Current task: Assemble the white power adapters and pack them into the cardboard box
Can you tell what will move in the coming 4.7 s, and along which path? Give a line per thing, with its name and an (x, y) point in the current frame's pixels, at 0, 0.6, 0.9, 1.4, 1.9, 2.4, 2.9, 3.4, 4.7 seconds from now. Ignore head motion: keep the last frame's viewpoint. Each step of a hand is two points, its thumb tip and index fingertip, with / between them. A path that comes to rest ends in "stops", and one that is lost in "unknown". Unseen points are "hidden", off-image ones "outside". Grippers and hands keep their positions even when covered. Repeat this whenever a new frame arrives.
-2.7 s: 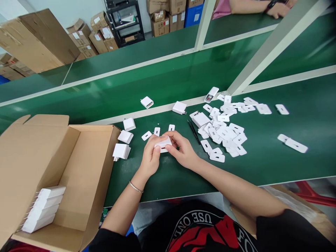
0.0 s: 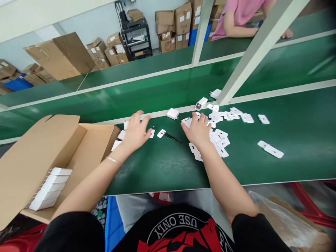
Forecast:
white power adapter: (173, 113) (168, 119) (150, 135) (150, 139) (150, 142) (149, 139) (158, 145) (156, 144) (138, 131)
white power adapter: (202, 104) (202, 104) (201, 104) (168, 120) (165, 123) stops
white power adapter: hidden hidden hidden (58, 121) (58, 121) (58, 121) (58, 121) (58, 121) (150, 105)
white slotted adapter cover: hidden hidden hidden hidden hidden (190, 145) (164, 148) (155, 145) (138, 133)
left hand: (149, 128)/(150, 118) (169, 123)/(167, 116) (151, 135)/(147, 131) (157, 142)/(153, 134) (158, 145)/(151, 137) (156, 143)/(150, 135) (154, 147)/(160, 136) (150, 143)/(158, 138) (130, 130)/(139, 128)
right hand: (183, 123)/(193, 114) (183, 125)/(189, 114) (196, 108)/(203, 96) (165, 125)/(162, 115) (191, 154)/(193, 141) (190, 147)/(192, 142) (164, 150)/(164, 145) (158, 147)/(160, 136) (150, 110)/(155, 102)

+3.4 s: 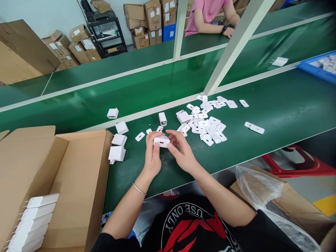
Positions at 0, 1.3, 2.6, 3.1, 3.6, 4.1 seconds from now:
white power adapter: (162, 141) (134, 132) (151, 135) (130, 156) (41, 198) (43, 200)
white power adapter: (112, 113) (145, 103) (174, 108) stops
white slotted adapter cover: (162, 143) (137, 134) (152, 138) hidden hidden hidden
white slotted adapter cover: hidden hidden hidden hidden (222, 138) (214, 140)
left hand: (156, 142)/(162, 135) (129, 132)/(136, 129) (141, 136)/(149, 130) (125, 151)/(120, 137) (53, 189)/(49, 187) (45, 190)/(44, 187)
right hand: (166, 144)/(164, 133) (143, 108)/(145, 99) (151, 140)/(151, 130) (172, 137)/(166, 126) (216, 138)/(213, 129) (207, 143)/(210, 133)

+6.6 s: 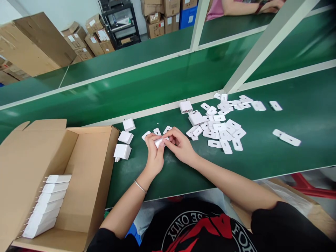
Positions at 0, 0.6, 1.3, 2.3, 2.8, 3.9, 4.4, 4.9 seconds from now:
white power adapter: (161, 142) (161, 139) (163, 141) (161, 141) (91, 161) (60, 172) stops
white power adapter: (185, 106) (185, 106) (185, 106) (185, 106) (185, 106) (185, 106) (183, 112) (163, 135)
white slotted adapter cover: hidden hidden hidden hidden hidden (195, 141) (195, 149) (188, 148)
left hand: (161, 143)/(161, 138) (156, 142)/(162, 131) (159, 143)/(167, 136) (155, 138)/(162, 130) (95, 161)/(89, 156) (174, 128)/(174, 114) (183, 116)/(184, 109) (156, 132)/(165, 130)
right hand: (163, 140)/(162, 140) (163, 138)/(161, 135) (162, 141)/(163, 138) (167, 141)/(158, 134) (162, 149)/(156, 140) (196, 155)/(194, 143) (199, 157)/(194, 156) (191, 150)/(184, 147)

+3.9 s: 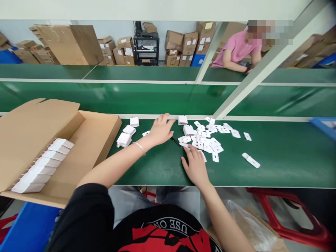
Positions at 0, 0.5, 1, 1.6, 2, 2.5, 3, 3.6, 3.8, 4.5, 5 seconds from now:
white power adapter: (183, 120) (180, 123) (161, 134) (156, 132) (154, 132) (161, 136) (162, 134) stops
white slotted adapter cover: (185, 146) (183, 151) (178, 150) (163, 147) (164, 141) (163, 135) (162, 135) (164, 138) stops
left hand: (171, 130)/(173, 120) (179, 125)/(181, 120) (158, 128)/(163, 130) (149, 128)/(157, 130) (147, 128)/(155, 131) (155, 133)/(162, 135) (158, 133)/(163, 134) (161, 135)/(166, 133) stops
right hand: (183, 157)/(184, 148) (185, 158)/(181, 157) (180, 152)/(175, 149) (161, 153)/(160, 144) (167, 143)/(162, 139) (165, 139)/(160, 131) (165, 137)/(162, 129) (165, 135)/(165, 132) (173, 131)/(166, 133) (165, 135)/(163, 133) (166, 133)/(163, 135)

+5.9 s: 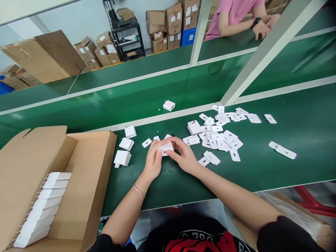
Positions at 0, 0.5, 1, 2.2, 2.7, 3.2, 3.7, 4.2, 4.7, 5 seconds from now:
white power adapter: (166, 148) (166, 145) (164, 148) (65, 170) stops
white power adapter: (194, 127) (194, 127) (194, 127) (194, 127) (192, 128) (184, 129) (165, 146) (162, 146) (164, 147) (165, 147)
black tweezers: hidden hidden hidden (168, 153) (168, 153) (165, 153) (136, 161) stops
white slotted adapter cover: hidden hidden hidden hidden hidden hidden (186, 141) (184, 140) (176, 140) (168, 146)
left hand: (159, 148)/(167, 141) (160, 140)/(173, 137) (157, 150)/(167, 136) (77, 163)/(69, 166) (137, 144)/(135, 133) (159, 163)/(159, 165) (163, 162)/(158, 144) (164, 150)/(164, 141) unknown
right hand: (166, 150)/(165, 142) (167, 152)/(165, 138) (167, 157)/(164, 143) (176, 143)/(176, 132) (192, 133)/(191, 121) (183, 134)/(182, 123) (166, 153)/(166, 142) (182, 143)/(180, 137) (176, 142)/(175, 139) (168, 149)/(164, 144)

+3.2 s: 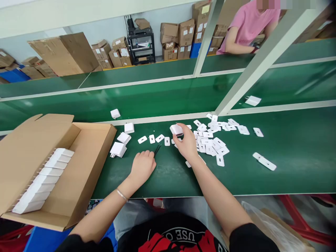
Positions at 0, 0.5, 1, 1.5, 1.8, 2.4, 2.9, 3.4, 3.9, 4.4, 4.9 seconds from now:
white power adapter: (176, 130) (158, 143) (154, 142) (156, 143) (157, 143) (156, 144) (155, 144) (155, 144) (155, 145) stops
black tweezers: (157, 150) (130, 151) stops
white slotted adapter cover: hidden (177, 141) (176, 140) (167, 138) (159, 142) (156, 144) (155, 145) (155, 147) (155, 147) (153, 147) (154, 150)
left hand: (151, 158)/(151, 160) (154, 157)/(151, 140) (156, 145)/(157, 138) unknown
right hand: (175, 134)/(176, 125) (157, 149)/(159, 139) (173, 143)/(173, 138) (167, 140)/(166, 137) (159, 144)/(156, 140) (157, 148)/(154, 141) (156, 147)/(155, 137) (156, 145)/(156, 140) (156, 144)/(155, 143) (153, 146)/(153, 144) (154, 147)/(154, 144)

